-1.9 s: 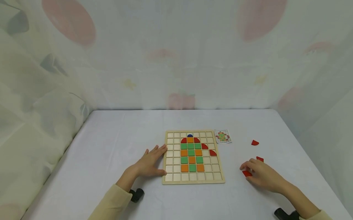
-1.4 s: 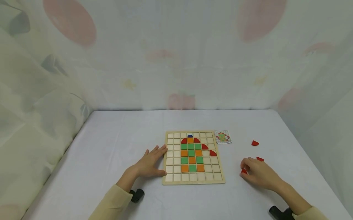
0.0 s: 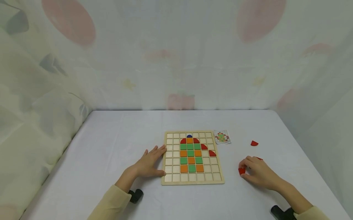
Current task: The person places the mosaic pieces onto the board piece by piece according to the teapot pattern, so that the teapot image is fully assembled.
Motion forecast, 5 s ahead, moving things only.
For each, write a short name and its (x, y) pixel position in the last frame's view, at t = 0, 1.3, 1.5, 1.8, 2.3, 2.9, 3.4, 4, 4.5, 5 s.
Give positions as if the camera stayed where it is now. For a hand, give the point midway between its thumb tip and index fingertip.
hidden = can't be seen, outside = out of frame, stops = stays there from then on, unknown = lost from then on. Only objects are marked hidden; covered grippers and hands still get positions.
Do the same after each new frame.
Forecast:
red quarter-circle mosaic piece: (242, 171) (215, 159) stops
right hand: (237, 174) (210, 162) (209, 162) (209, 162) (209, 162) (225, 154) (243, 145) (253, 146) (251, 145) (250, 145)

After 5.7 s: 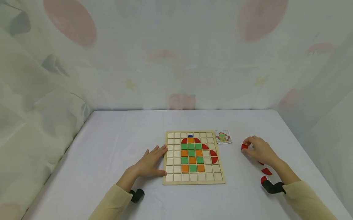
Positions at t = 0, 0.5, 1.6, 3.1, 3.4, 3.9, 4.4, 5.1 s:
red quarter-circle mosaic piece: (244, 147) (232, 152) (208, 166) stops
right hand: (241, 149) (228, 154) (204, 169) (223, 162) (236, 161) (253, 159) (257, 163) (257, 163)

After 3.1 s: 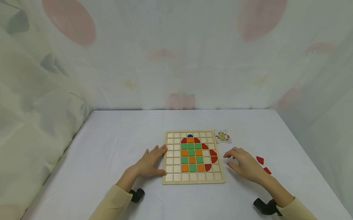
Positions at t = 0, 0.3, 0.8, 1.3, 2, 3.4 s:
right hand: (223, 162) (235, 160) (253, 159) (257, 163) (257, 162) unknown

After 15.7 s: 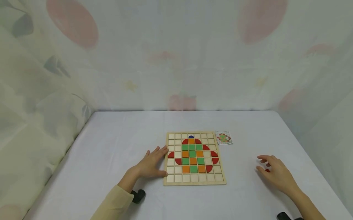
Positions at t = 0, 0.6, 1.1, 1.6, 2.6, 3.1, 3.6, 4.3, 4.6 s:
red quarter-circle mosaic piece: hidden (267, 172) (264, 167) (258, 164) (260, 163) (260, 163) (257, 161) (231, 152) (219, 150)
right hand: (255, 165) (263, 172) (260, 170) (257, 165) (257, 165) (256, 166) (253, 163) (226, 154) (215, 152)

